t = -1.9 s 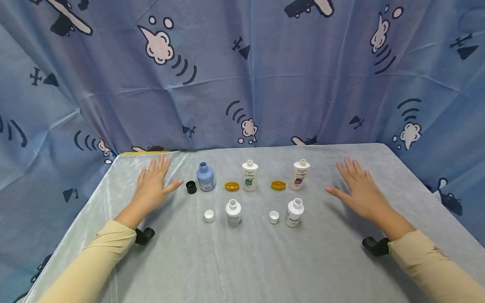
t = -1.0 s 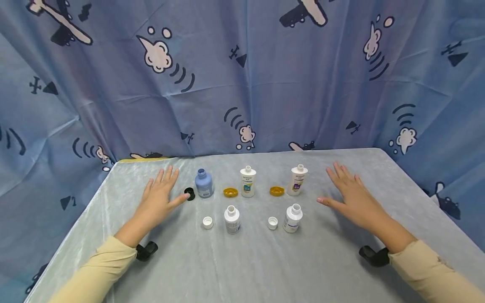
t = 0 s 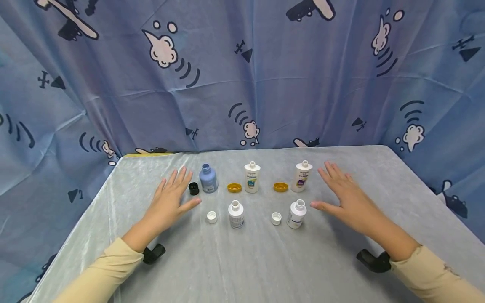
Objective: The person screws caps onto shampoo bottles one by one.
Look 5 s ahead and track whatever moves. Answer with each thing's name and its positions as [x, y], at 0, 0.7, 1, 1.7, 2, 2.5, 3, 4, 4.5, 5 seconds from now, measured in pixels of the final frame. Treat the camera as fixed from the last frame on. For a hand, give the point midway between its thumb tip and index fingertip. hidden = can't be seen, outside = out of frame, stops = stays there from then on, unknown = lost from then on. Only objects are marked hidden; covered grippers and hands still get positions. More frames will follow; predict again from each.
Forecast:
small round white shampoo bottle: [236, 215] [236, 215] [236, 215] [236, 215] [236, 215] [236, 215] [236, 215] [236, 214] [237, 213] [249, 204]
small white screw cap: [211, 217] [211, 217] [211, 217] [211, 217] [211, 217] [211, 217] [211, 217] [211, 217] [212, 217] [213, 202]
left hand: [206, 185] [215, 193] unknown
right hand: [322, 185] [308, 189] [296, 194] [271, 204] [264, 211] [254, 214] [249, 210] [243, 212] [244, 213] [255, 202]

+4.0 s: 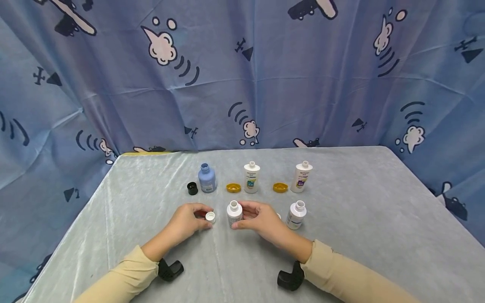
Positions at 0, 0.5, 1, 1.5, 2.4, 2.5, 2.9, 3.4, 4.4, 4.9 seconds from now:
small round white shampoo bottle: [235, 215] [236, 214] [248, 205] [257, 193] [254, 196] [254, 196] [254, 195] [253, 197] [253, 201] [253, 202]
small white screw cap: [210, 217] [210, 217] [212, 203] [217, 187] [231, 183] [232, 185] [232, 185] [231, 184] [234, 185] [235, 187]
left hand: [221, 219] [221, 218] [224, 205] [229, 187] [241, 184] [242, 185] stops
right hand: [242, 213] [243, 214] [254, 202] [263, 191] [259, 193] [259, 194] [259, 194] [257, 194] [257, 201] [256, 202]

